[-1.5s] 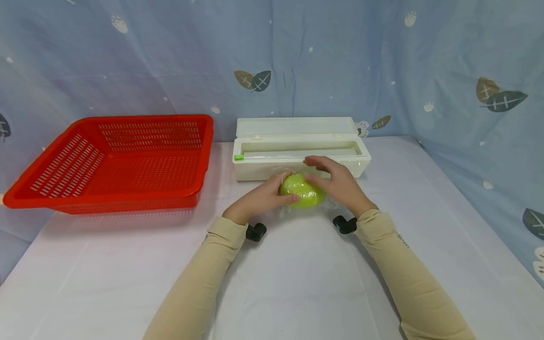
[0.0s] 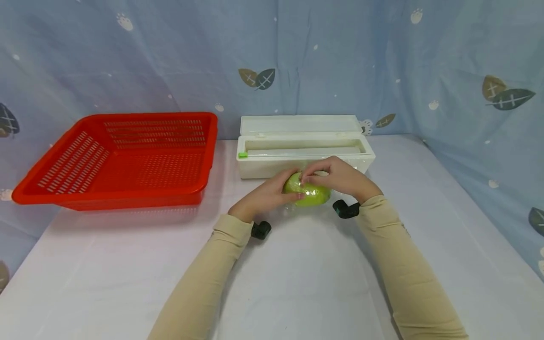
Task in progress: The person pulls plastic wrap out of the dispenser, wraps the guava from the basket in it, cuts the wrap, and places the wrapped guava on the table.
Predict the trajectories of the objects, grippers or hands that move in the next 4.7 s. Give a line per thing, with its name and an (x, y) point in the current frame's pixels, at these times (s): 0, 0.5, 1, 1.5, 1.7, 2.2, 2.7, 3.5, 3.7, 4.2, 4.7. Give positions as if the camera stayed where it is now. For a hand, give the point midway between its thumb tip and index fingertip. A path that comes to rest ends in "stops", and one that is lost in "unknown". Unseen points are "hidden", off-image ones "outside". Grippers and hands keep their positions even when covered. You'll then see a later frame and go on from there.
clear plastic wrap sheet: (306, 186) (306, 185) (304, 189) (304, 187) (305, 186) (319, 182) stops
left hand: (303, 185) (303, 185) (297, 175) (307, 186) (306, 184) (302, 182) (300, 181) (300, 181) (300, 182) (300, 183) (302, 186)
right hand: (301, 181) (298, 181) (297, 177) (296, 177) (299, 173) (340, 156) (343, 191) (341, 187) (348, 179) (344, 194) (337, 180)

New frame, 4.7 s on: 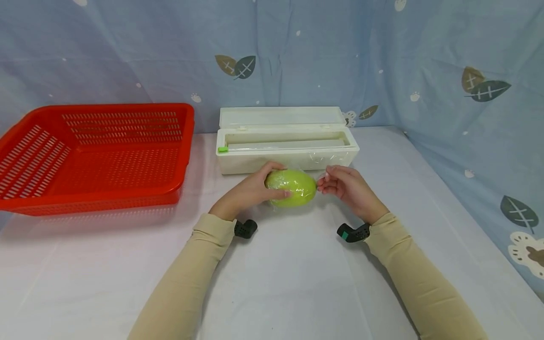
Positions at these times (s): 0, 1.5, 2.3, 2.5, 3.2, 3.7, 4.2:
clear plastic wrap sheet: (302, 180) (305, 181) (301, 182) (301, 182) (298, 183) (295, 186) (295, 189)
right hand: (322, 175) (325, 169) (303, 174) (303, 174) (300, 174) (300, 176) (298, 180)

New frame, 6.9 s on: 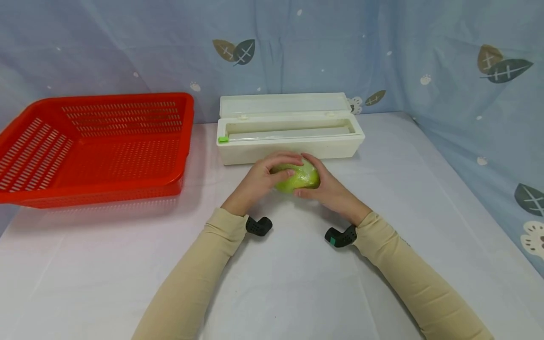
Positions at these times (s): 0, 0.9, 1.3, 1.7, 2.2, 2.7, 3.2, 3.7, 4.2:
left hand: (297, 169) (281, 151) (275, 163) (280, 170) (286, 172) (288, 171) (289, 173) (291, 171) (295, 173)
right hand: (296, 171) (296, 172) (300, 168) (301, 167) (299, 169) (297, 172) (296, 175) (294, 178) (295, 185)

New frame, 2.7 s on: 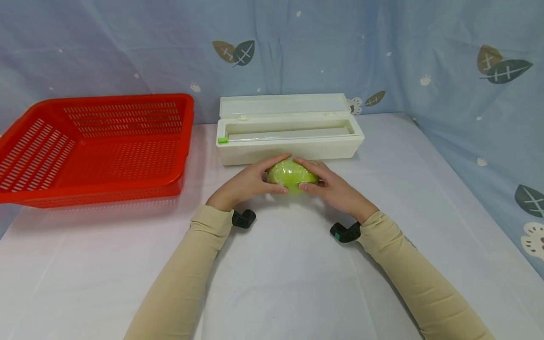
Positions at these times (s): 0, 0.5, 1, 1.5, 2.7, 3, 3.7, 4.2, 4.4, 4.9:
left hand: (287, 172) (288, 173) (290, 172) (294, 174) (288, 178) (287, 182) (296, 182) (292, 178) stops
right hand: (296, 172) (295, 175) (293, 179) (294, 186) (300, 176) stops

